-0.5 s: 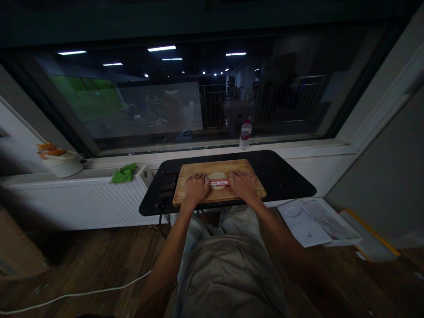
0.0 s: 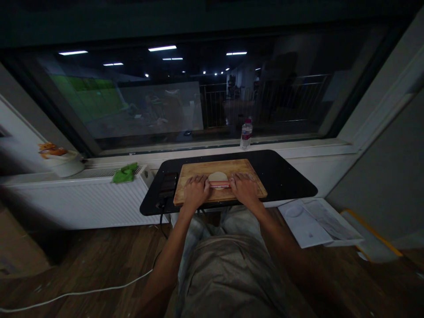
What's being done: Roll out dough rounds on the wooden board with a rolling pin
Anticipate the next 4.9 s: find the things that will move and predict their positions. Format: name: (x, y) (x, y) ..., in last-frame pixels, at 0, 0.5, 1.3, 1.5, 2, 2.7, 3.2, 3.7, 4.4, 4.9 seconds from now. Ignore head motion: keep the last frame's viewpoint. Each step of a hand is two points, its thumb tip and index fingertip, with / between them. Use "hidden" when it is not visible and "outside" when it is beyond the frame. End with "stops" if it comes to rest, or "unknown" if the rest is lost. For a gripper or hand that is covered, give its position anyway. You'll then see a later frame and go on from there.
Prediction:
wooden rolling pin with red and white label: (219, 185) (220, 183) (220, 177) (219, 176) (218, 174) (220, 176) (219, 179) (220, 183) (220, 183) (220, 178)
left hand: (206, 180)/(208, 179) (207, 178)/(207, 177) (207, 170)/(206, 173) (206, 169)/(205, 173) (205, 165)/(203, 166) (205, 169)/(203, 172) (206, 174)/(203, 180) (206, 180)/(206, 184) (206, 179)/(207, 179) (205, 170)/(205, 173)
right hand: (232, 178)/(232, 176) (231, 176)/(231, 173) (230, 167)/(229, 167) (229, 167)/(229, 167) (229, 162)/(230, 161) (230, 169)/(230, 165) (231, 171)/(232, 173) (234, 177)/(234, 179) (233, 174)/(232, 173) (230, 168)/(231, 170)

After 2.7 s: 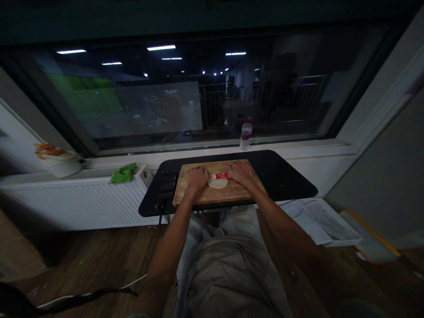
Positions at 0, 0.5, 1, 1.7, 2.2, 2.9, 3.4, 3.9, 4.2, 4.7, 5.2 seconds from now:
wooden rolling pin with red and white label: (219, 177) (219, 180) (219, 184) (219, 183) (220, 178) (219, 176) (219, 179) (218, 183) (218, 185) (219, 187) (219, 183)
left hand: (205, 170)/(203, 172) (205, 175)/(203, 180) (205, 181)/(205, 184) (206, 179)/(206, 180) (205, 171)/(204, 174) (205, 170)/(204, 173) (205, 172)/(205, 176) (206, 172)/(206, 177) stops
right hand: (230, 169)/(230, 166) (231, 172)/(231, 174) (234, 178)/(234, 180) (232, 175)/(232, 174) (229, 168)/(231, 170) (229, 166)/(230, 169) (230, 171)/(232, 174) (230, 181)/(230, 178) (229, 188)/(229, 178) (227, 192)/(228, 181) (226, 185)/(230, 178)

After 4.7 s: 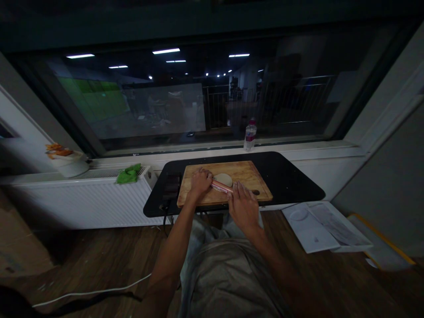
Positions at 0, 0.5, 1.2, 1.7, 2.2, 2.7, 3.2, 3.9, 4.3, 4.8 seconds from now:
wooden rolling pin with red and white label: (223, 188) (222, 185) (223, 180) (224, 177) (224, 175) (224, 177) (224, 180) (224, 182) (224, 180) (225, 176)
right hand: (230, 193)/(232, 183) (230, 186)/(233, 180) (232, 172)/(237, 167) (230, 167)/(234, 161) (230, 161)/(233, 160) (234, 166)/(235, 164) (237, 174)/(238, 175) (233, 186)/(234, 177) (236, 174)/(236, 176) (235, 166)/(233, 167)

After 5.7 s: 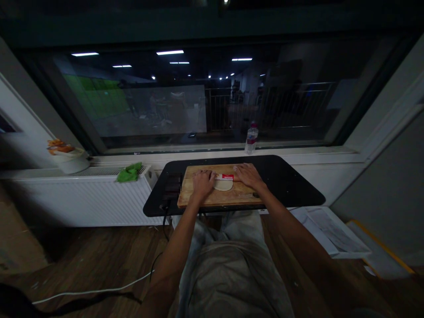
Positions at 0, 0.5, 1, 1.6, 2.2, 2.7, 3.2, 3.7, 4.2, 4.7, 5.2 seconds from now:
wooden rolling pin with red and white label: (225, 178) (225, 178) (225, 181) (225, 184) (224, 187) (223, 188) (222, 192) (221, 193) (222, 191) (222, 188) (222, 185)
left hand: (213, 172)/(213, 176) (213, 172)/(212, 176) (214, 172)/(213, 176) (213, 172)/(213, 177) (211, 174)/(211, 179) (209, 177)/(209, 181) (208, 178)/(208, 182) (208, 179)/(209, 182) (210, 179)/(211, 179) (212, 174)/(210, 177) (213, 170)/(210, 173)
right hand: (235, 168)/(234, 169) (236, 172)/(237, 172) (237, 178)/(236, 177) (234, 189)/(234, 179) (232, 196)/(233, 183) (232, 199)/(232, 186) (229, 205)/(230, 188) (228, 208)/(228, 192) (228, 199)/(228, 186) (230, 188)/(230, 181) (231, 179)/(231, 177)

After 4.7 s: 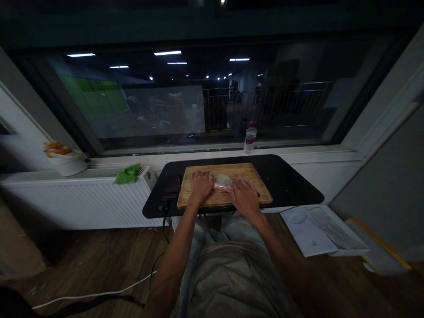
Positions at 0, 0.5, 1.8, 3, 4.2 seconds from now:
wooden rolling pin with red and white label: (222, 187) (221, 184) (224, 176) (224, 165) (221, 171)
left hand: (211, 174)/(210, 177) (212, 169)/(210, 173) (218, 177)/(220, 175) (228, 189)/(225, 172) (206, 169)/(209, 167)
right hand: (229, 187)/(229, 180) (231, 178)/(230, 176) (237, 163)/(238, 168) (233, 169)/(231, 165) (230, 173)/(228, 170)

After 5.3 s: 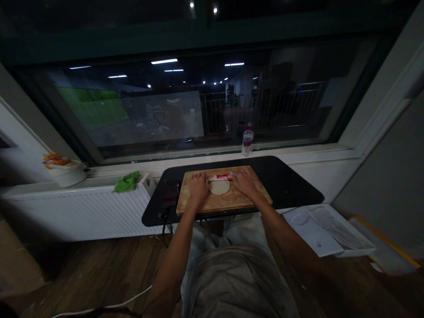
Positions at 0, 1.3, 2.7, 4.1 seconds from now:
wooden rolling pin with red and white label: (221, 178) (221, 187) (221, 193) (221, 180)
left hand: (206, 177)/(207, 178) (204, 191)/(206, 188) (204, 197)/(208, 196) (207, 177)/(207, 176)
right hand: (232, 174)/(229, 175) (238, 186)/(233, 182) (238, 195)/(236, 193) (228, 171)/(230, 172)

